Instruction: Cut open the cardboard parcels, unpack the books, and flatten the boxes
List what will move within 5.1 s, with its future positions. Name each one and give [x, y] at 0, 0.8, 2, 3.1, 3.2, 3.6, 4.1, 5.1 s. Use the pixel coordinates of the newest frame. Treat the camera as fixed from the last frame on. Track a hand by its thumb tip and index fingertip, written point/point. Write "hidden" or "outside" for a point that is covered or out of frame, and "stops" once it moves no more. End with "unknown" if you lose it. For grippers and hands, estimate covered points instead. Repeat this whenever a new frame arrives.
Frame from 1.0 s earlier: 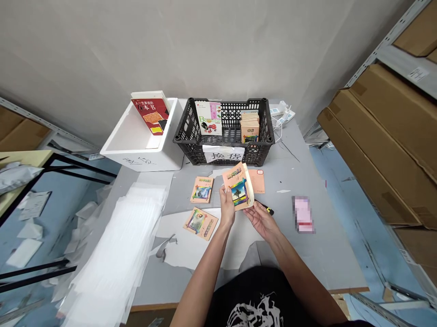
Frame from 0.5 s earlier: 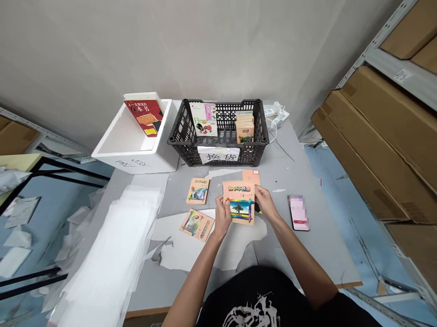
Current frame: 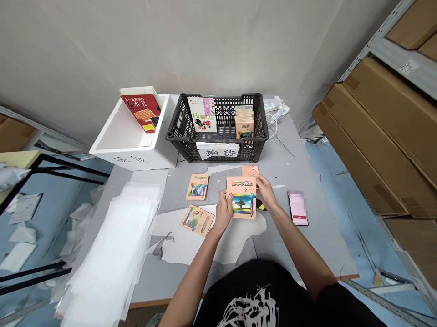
small orange book with tree cover: [241, 197] [231, 189] [235, 182] [258, 189] [257, 189] [260, 188] [264, 186] [250, 174]
left hand: [231, 195]/[230, 195] [221, 186]/[220, 191] [221, 181]/[225, 181] [241, 198]/[240, 207] [244, 199]/[240, 206] [245, 202]/[247, 206] [251, 200]/[253, 208] [242, 187]/[242, 189]
right hand: [253, 178]/[253, 182] [245, 203]/[242, 199] [251, 197]/[252, 195] [261, 184]/[259, 185] [261, 184]/[259, 184] [264, 184]/[261, 185] [267, 182]/[264, 183] [257, 183]/[258, 181]

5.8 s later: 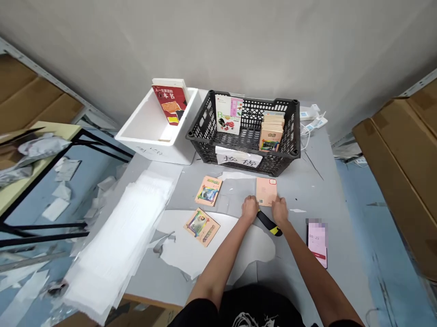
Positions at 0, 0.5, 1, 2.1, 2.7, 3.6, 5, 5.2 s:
small orange book with colorful cover: [209, 191] [210, 191] [219, 192] [233, 221] [240, 215] [243, 218] [266, 189] [266, 190]
left hand: [253, 201]/[254, 199] [207, 197]/[202, 193] [214, 201]/[216, 195] [227, 201]/[226, 210] [224, 204]/[226, 215] [233, 232]/[233, 241] [256, 199]/[258, 196] [258, 203]/[259, 199]
right hand: [273, 201]/[274, 196] [228, 209]/[227, 201] [218, 203]/[221, 198] [242, 217]/[242, 209] [247, 212]/[246, 209] [250, 214]/[248, 216] [273, 197]/[273, 190] [272, 199]/[273, 192]

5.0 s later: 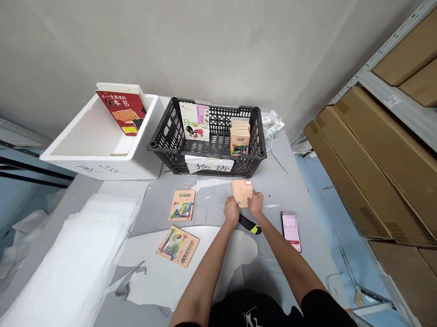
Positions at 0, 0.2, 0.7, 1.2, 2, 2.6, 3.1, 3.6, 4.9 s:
small orange book with green picture: [178, 246] [178, 246] [178, 246] [182, 248] [182, 242] [191, 245] [189, 277] [194, 289] [246, 193]
left hand: [234, 204]/[236, 201] [237, 208]/[237, 203] [178, 234]/[177, 224] [172, 257]/[166, 248] [173, 261]/[176, 263] [177, 257]/[176, 252] [179, 246]/[193, 237] [184, 258]/[197, 255] [240, 198]/[238, 188]
right hand: [250, 198]/[249, 192] [249, 201]/[249, 194] [218, 229]/[215, 221] [195, 256]/[196, 244] [192, 247]/[193, 242] [203, 243]/[205, 242] [203, 250]/[208, 259] [216, 249]/[217, 251] [251, 191]/[250, 188]

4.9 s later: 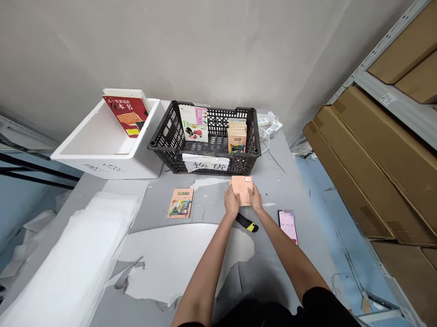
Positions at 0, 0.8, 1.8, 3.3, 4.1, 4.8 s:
small orange book with green picture: [242, 190] [240, 190] [229, 197] [229, 197] [229, 197] hidden
small orange illustrated book: [181, 203] [181, 203] [193, 206] [209, 219] [222, 215] [239, 191]
left hand: [236, 195]/[235, 186] [233, 198]/[226, 189] [193, 223]/[197, 216] [200, 243]/[202, 244] [205, 232]/[208, 238] [235, 197]/[229, 193]
right hand: [248, 189]/[247, 186] [245, 192]/[249, 183] [194, 210]/[195, 205] [210, 223]/[212, 221] [232, 217]/[233, 213] [244, 194]/[245, 187]

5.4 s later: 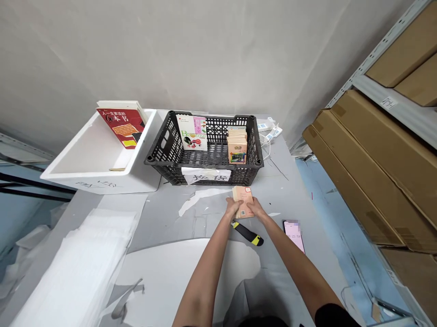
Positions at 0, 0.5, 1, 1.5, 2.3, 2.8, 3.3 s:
stack of small orange books: [242, 201] [237, 204] [233, 206] [233, 207] [237, 125] [232, 131] [236, 147]
left hand: [241, 200]/[235, 197] [240, 222]/[236, 206] [228, 210]/[225, 193] [225, 211]/[228, 199] [222, 144]/[224, 119] [222, 142]/[227, 136] [230, 153]/[234, 148]
right hand: [246, 204]/[246, 199] [235, 208]/[239, 202] [236, 213]/[236, 203] [237, 215]/[237, 206] [249, 152]/[248, 137] [238, 145]/[237, 135] [243, 147]/[242, 148]

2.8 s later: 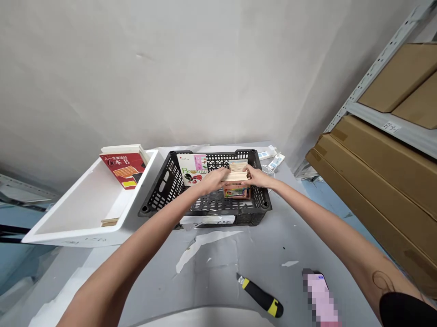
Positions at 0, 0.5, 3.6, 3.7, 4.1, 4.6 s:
stack of small orange books: [236, 178] [241, 187] [235, 254] [235, 254] hidden hidden
left hand: [225, 182]/[230, 174] [235, 189]/[238, 183] unknown
right hand: [243, 184]/[241, 172] [249, 183]/[247, 183] unknown

